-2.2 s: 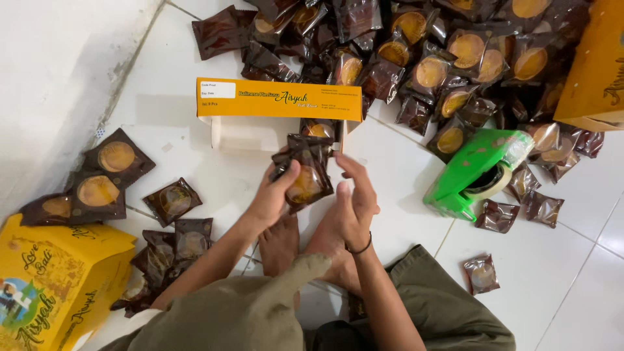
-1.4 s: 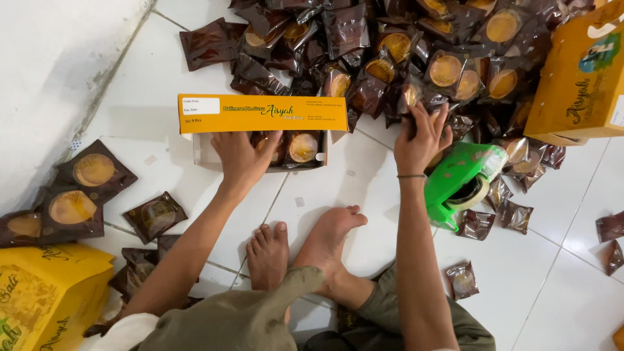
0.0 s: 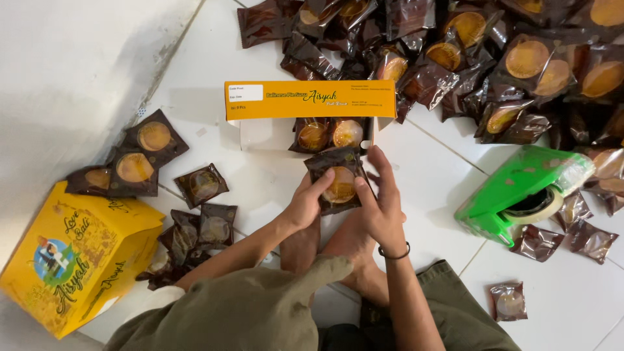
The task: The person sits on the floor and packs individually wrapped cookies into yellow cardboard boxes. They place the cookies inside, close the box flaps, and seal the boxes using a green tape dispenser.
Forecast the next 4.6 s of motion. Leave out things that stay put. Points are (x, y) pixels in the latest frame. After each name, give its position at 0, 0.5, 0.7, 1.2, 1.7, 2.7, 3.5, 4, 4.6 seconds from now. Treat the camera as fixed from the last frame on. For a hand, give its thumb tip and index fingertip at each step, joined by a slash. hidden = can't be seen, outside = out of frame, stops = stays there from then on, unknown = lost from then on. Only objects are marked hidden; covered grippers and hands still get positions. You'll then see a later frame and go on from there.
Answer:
yellow cardboard cookie box: (309, 110) (309, 110) (309, 110) (309, 110) (308, 100) (352, 132) (416, 186) (414, 183) (436, 177)
stack of brown-wrapped cookies: (337, 182) (333, 181) (332, 183) (332, 184) (266, 118) hidden hidden hidden hidden
left hand: (337, 172)/(347, 165) (316, 163)/(342, 150) (314, 165)/(345, 153) (260, 153)/(274, 130) (265, 124)/(215, 75) (343, 165)/(348, 112) (418, 207)/(458, 184) (420, 204)/(457, 185) (446, 193)/(476, 182)
right hand: (358, 187)/(374, 156) (341, 190)/(354, 155) (342, 193)/(353, 156) (339, 186)/(350, 162) (349, 138)/(393, 125) (362, 168)/(371, 117) (505, 249)/(503, 236) (460, 240)/(457, 242) (511, 239)/(509, 241)

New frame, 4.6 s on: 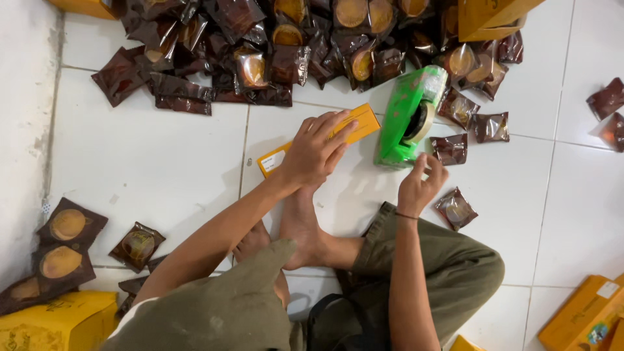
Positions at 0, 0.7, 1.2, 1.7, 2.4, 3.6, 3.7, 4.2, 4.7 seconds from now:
yellow cardboard cookie box: (320, 140) (336, 132) (340, 123) (312, 158) (371, 148) (365, 190) (364, 193) (288, 202) outside
left hand: (341, 149)/(356, 129) (313, 169)/(330, 135) (321, 162)/(315, 118) (313, 188)/(304, 160) (357, 226)/(327, 152) (340, 218)/(345, 210) (338, 223)/(339, 215) (270, 226)/(276, 174) (54, 38)/(13, 26)
right hand: (423, 161)/(423, 163) (332, 167)/(346, 178) (402, 179)/(401, 181) (358, 204)/(371, 194) (399, 169)/(414, 157) (352, 220)/(367, 223) (350, 220)/(362, 209) (313, 210)/(315, 177) (315, 191)/(317, 168)

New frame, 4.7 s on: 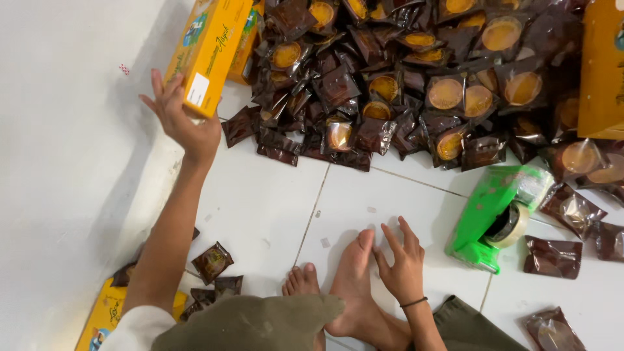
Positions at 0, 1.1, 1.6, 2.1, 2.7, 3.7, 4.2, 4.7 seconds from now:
yellow cardboard cookie box: (207, 51) (220, 38) stops
yellow cardboard cookie box: (603, 68) outside (420, 151) (395, 185) (379, 183) (317, 179) (314, 185) (314, 185)
stack of brown-wrapped cookies: hidden hidden hidden hidden hidden (438, 135) (357, 243) (352, 242)
left hand: (206, 103)/(186, 98) (339, 156)/(341, 143) (390, 225)/(351, 172) (363, 206)/(319, 171) (352, 202)/(315, 171) (333, 213)/(332, 187) (361, 242)/(368, 228) (354, 226)/(356, 220)
right hand: (378, 254)/(384, 232) outside (371, 232)/(415, 230) (399, 202)/(426, 191) (357, 206)/(391, 187) (438, 160)/(443, 138) (395, 257)/(404, 237) (412, 226)/(434, 209)

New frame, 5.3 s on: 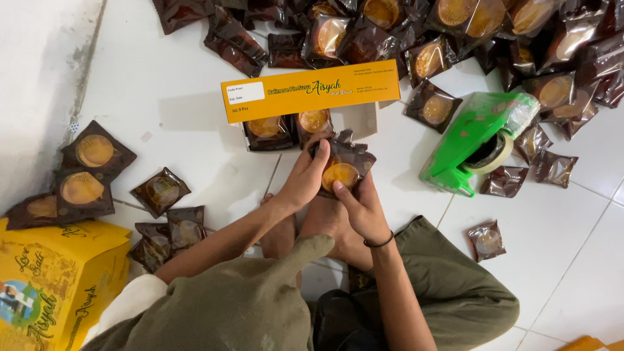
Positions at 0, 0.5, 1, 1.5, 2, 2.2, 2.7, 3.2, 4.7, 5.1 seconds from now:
yellow cardboard cookie box: (310, 101) (313, 105) (312, 130) (328, 117) (374, 149) (374, 151) (376, 158) (371, 157) (402, 132) (378, 133)
stack of brown-wrapped cookies: (341, 171) (351, 120) hidden hidden hidden hidden hidden hidden hidden hidden
left hand: (328, 148)/(337, 133) (257, 134)/(204, 100) (265, 165)/(264, 130) (321, 145)/(351, 118) (377, 170)/(413, 132) (379, 171)/(418, 137) (404, 181)/(423, 159) (375, 177)/(430, 166) (376, 167)/(361, 128) (373, 158)/(345, 116)
right hand: (339, 187)/(349, 159) (361, 132)/(405, 113) (369, 169)/(361, 138) (348, 160)/(348, 100) (474, 203)/(467, 194) (453, 206)/(447, 211) (443, 189)/(440, 181) (410, 193)/(414, 218) (433, 208)/(426, 208) (412, 197)/(432, 191)

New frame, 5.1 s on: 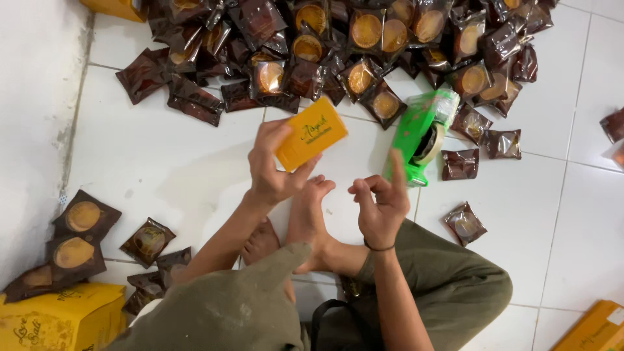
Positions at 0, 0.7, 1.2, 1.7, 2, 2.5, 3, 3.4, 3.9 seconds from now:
yellow cardboard cookie box: (310, 135) (386, 133) (360, 158) (367, 165) (369, 163) (348, 173) (364, 181) (383, 193) (348, 186)
left hand: (320, 158)/(282, 127) (352, 235)/(322, 176) (355, 193)/(333, 157) (366, 204)/(362, 189) (374, 203)/(379, 189) (365, 216)/(345, 179) (362, 210)/(344, 177) (368, 216)/(348, 179) (337, 208)/(319, 179)
right hand: (366, 185)/(381, 176) (395, 167)/(384, 132) (424, 186)/(419, 188) (407, 215)/(435, 207) (324, 199)/(335, 190) (380, 209)/(393, 181) (392, 192)/(402, 189) (433, 189)/(426, 189) (463, 201)/(459, 197)

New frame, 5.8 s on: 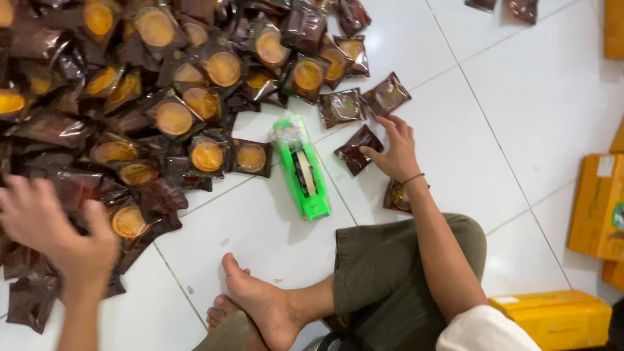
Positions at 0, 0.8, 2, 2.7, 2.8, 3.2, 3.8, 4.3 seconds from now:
yellow cardboard cookie box: hidden hidden (217, 279) (175, 238) (178, 234) (127, 231) stops
brown-wrapped cookie: hidden hidden (117, 224) (117, 224) (117, 224) (117, 224) (99, 243) (91, 268)
brown-wrapped cookie: hidden hidden (157, 124) (157, 124) (157, 124) (164, 108) (81, 136) (48, 294)
left hand: (91, 206)/(51, 186) (313, 277)/(308, 244) (248, 275)/(233, 236) (174, 290)/(153, 247) (188, 266)/(162, 247) (146, 273)/(109, 275) (69, 267)/(68, 240) (1, 307)/(39, 256)
right hand: (364, 153)/(377, 124) (466, 154)/(482, 141) (282, 290)/(285, 238) (225, 219)/(202, 206) (214, 225)/(195, 206) (178, 114)/(160, 88) (103, 149)/(87, 136) (86, 197)/(36, 179)

